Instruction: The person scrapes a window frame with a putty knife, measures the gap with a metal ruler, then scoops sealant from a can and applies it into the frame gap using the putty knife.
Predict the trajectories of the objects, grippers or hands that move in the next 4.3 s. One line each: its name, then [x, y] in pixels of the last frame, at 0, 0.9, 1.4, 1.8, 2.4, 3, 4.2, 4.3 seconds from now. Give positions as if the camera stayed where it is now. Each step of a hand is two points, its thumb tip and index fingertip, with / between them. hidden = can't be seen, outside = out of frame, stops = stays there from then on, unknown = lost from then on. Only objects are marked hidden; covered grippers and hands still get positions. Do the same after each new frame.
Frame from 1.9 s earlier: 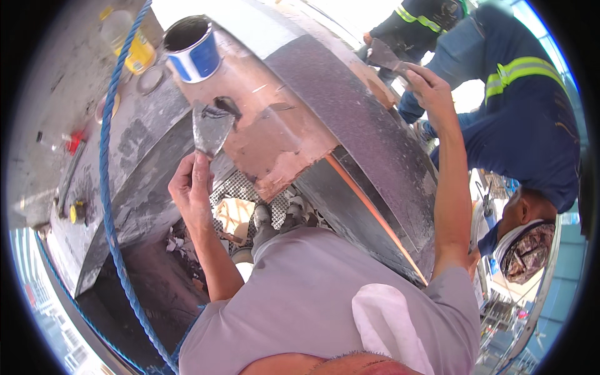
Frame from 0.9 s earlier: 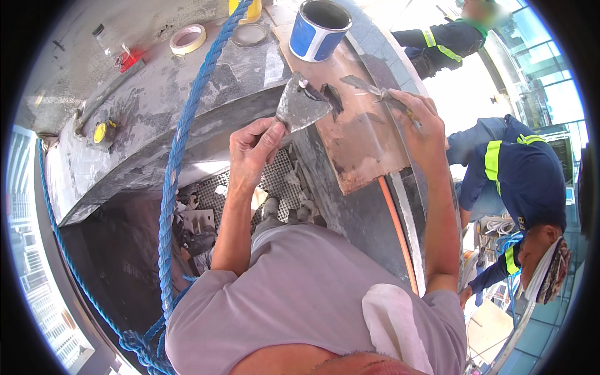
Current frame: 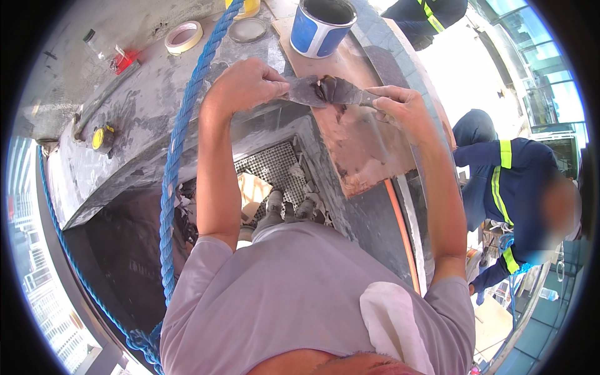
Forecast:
wide putty knife with gray-brown handle: [292, 90] [286, 170] [274, 230] [261, 265] [252, 325] [221, 325] [231, 306] [231, 309]
putty knife with yellow-brown handle: [365, 98] [361, 135] [376, 108] [346, 118] [263, 295] [236, 310] [253, 305] [237, 310]
left hand: [285, 87]/[281, 82] [266, 196]/[277, 166] [272, 252]/[269, 228] [262, 280]/[262, 266] [254, 338]/[255, 321] [238, 331]/[222, 321] [240, 318]/[239, 305] [240, 320]/[242, 312]
right hand: [377, 104]/[368, 93] [372, 158]/[372, 136] [380, 113]/[375, 103] [355, 128]/[345, 122] [281, 291]/[269, 297] [252, 314]/[238, 303] [271, 302]/[254, 307] [262, 307]/[244, 313]

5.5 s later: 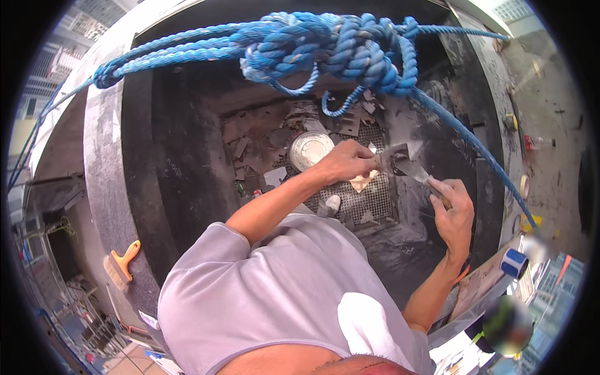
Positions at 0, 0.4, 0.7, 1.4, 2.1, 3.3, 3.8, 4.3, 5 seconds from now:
wide putty knife with gray-brown handle: [385, 160] [388, 163] [396, 166] [426, 163] [414, 192] [394, 173] [385, 182] [387, 178] [412, 165]
putty knife with yellow-brown handle: [424, 176] [430, 180] [444, 179] [444, 215] [449, 206] [432, 206] [426, 210] [439, 202] [442, 223]
left hand: [373, 163]/[374, 171] [381, 167]/[383, 176] [383, 167]/[388, 174] [415, 171]/[424, 164] [400, 196]/[410, 186] [383, 173]/[379, 183] [379, 181]/[375, 188] [377, 179]/[379, 185] [402, 171]/[409, 164]
right hand: [436, 199]/[433, 179] [440, 204]/[439, 184] [448, 209]/[452, 188] [440, 230]/[442, 217] [444, 220]/[447, 207] [433, 225]/[437, 208] [430, 226]/[433, 208] [435, 228]/[438, 209] [435, 237]/[441, 224]

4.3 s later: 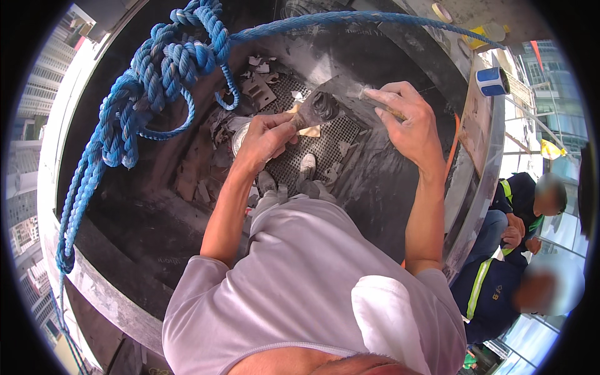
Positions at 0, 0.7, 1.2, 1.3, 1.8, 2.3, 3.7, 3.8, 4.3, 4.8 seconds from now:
wide putty knife with gray-brown handle: [303, 117] [312, 86] [341, 102] [338, 103] [316, 106] [303, 105] [306, 113] [303, 108] [306, 116] [339, 99]
putty knife with yellow-brown handle: [363, 93] [387, 105] [364, 116] [363, 114] [373, 99] [371, 95] [368, 92] [364, 96] [376, 102] [415, 138]
left hand: [294, 126]/[303, 128] [307, 100]/[311, 87] [336, 119]/[338, 103] [333, 120]/[336, 104] [302, 116]/[317, 110] [294, 118]/[304, 113] [295, 121]/[304, 124] [294, 119]/[303, 122] [287, 121]/[307, 120] [329, 117]/[340, 103]
right hand: [383, 116]/[368, 100] [391, 123]/[387, 107] [370, 134]/[367, 120] [369, 130]/[365, 116] [384, 116]/[383, 100] [393, 113]/[378, 99] [390, 113]/[375, 95] [388, 112]/[375, 93] [382, 112]/[379, 94] [415, 146]/[407, 140]

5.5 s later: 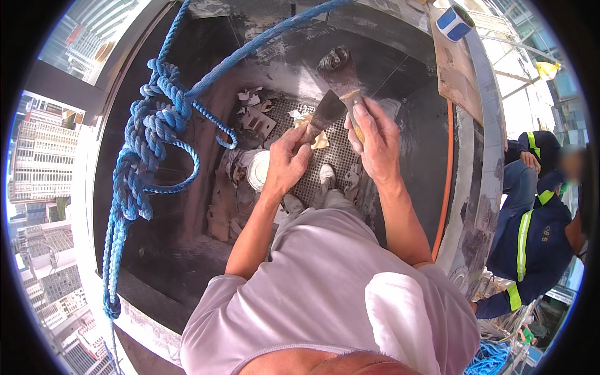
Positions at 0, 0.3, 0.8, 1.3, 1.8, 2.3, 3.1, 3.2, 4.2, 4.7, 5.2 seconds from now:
wide putty knife with gray-brown handle: [317, 125] [292, 124] [275, 130] [275, 134] [279, 132] [297, 133] [372, 67] [374, 66] [393, 34] [401, 58] [313, 69]
putty knife with yellow-brown handle: [351, 95] [335, 103] [321, 104] [311, 89] [315, 95] [340, 108] [540, 155] [538, 155] [506, 179] [554, 140] hidden
left hand: [303, 144]/[306, 126] [282, 140]/[293, 127] [272, 146]/[278, 131] [271, 143]/[280, 139] [275, 142]/[284, 137] [285, 146]/[299, 137] [364, 74]/[370, 71] [365, 72]/[370, 69] [387, 39]/[390, 34] [392, 64]/[395, 63] [319, 91]/[315, 72]
right hand: [358, 108]/[346, 101] [352, 118]/[344, 100] [345, 114]/[328, 103] [335, 105]/[316, 95] [337, 108]/[318, 97] [355, 121]/[341, 103] [541, 159]/[539, 159] [540, 157]/[537, 158] [514, 178]/[511, 178] [557, 146]/[557, 138] unknown

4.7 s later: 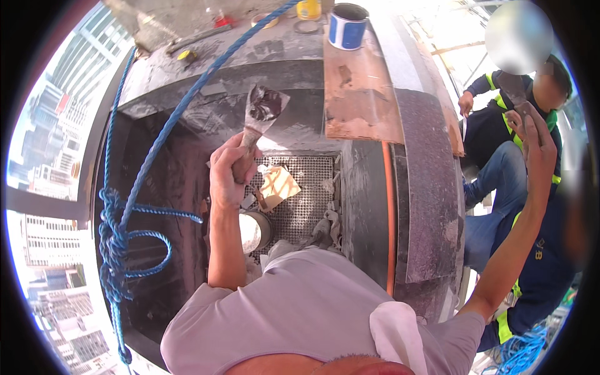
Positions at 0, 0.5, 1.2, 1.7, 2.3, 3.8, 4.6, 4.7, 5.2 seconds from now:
wide putty knife with gray-brown handle: [254, 128] [176, 190] [173, 215] [211, 214] [188, 228] [256, 65] [255, 111] [246, 149] [213, 221]
putty knife with yellow-brown handle: [521, 106] outside [198, 225] [207, 198] [204, 199] [532, 155] [492, 111] [463, 64] [89, 125]
left hand: [237, 147]/[254, 134] [183, 209]/[183, 187] [183, 234]/[176, 212] [211, 232]/[208, 213] [185, 242]/[192, 227] [249, 81]/[259, 71] [246, 134]/[255, 121] [242, 167]/[252, 155] [210, 235]/[218, 229]
right hand: [526, 114]/[525, 101] outside [202, 232]/[202, 220] [214, 211]/[212, 191] [218, 204]/[204, 199] [532, 169]/[535, 161] [503, 124]/[500, 111] [479, 81]/[471, 67] [102, 128]/[101, 120]

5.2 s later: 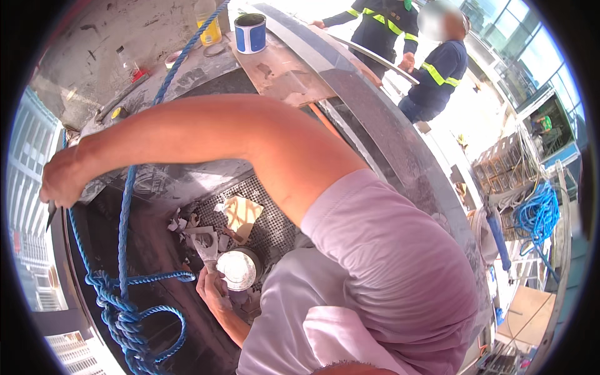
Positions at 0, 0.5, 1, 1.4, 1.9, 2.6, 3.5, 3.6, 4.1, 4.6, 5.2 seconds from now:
wide putty knife with gray-brown handle: [209, 259] [221, 288] [212, 297] [205, 277] [229, 238] [225, 255] [214, 268] [210, 269] [216, 263] [219, 274] [189, 261]
putty knife with yellow-brown handle: [52, 203] [92, 350] [71, 302] [156, 246] [260, 236] [258, 231] [230, 247] [227, 249] [235, 245] [237, 248] [240, 207]
left hand: [213, 273]/[217, 265] [225, 299]/[228, 294] [218, 308]/[218, 298] [211, 288]/[210, 275] [235, 254]/[230, 241] [218, 268]/[226, 257] [215, 282]/[215, 266] [213, 283]/[213, 269] [217, 279]/[224, 272] [222, 287]/[230, 281] [197, 278]/[197, 260]
right hand: [67, 202]/[62, 196] [84, 343]/[84, 339] [66, 299]/[60, 290] [175, 269]/[162, 245] [268, 245]/[268, 238] [274, 234]/[263, 227] [252, 247]/[233, 250] [253, 246]/[232, 249] [261, 244]/[238, 244] [261, 240]/[234, 239] [254, 224]/[245, 205]

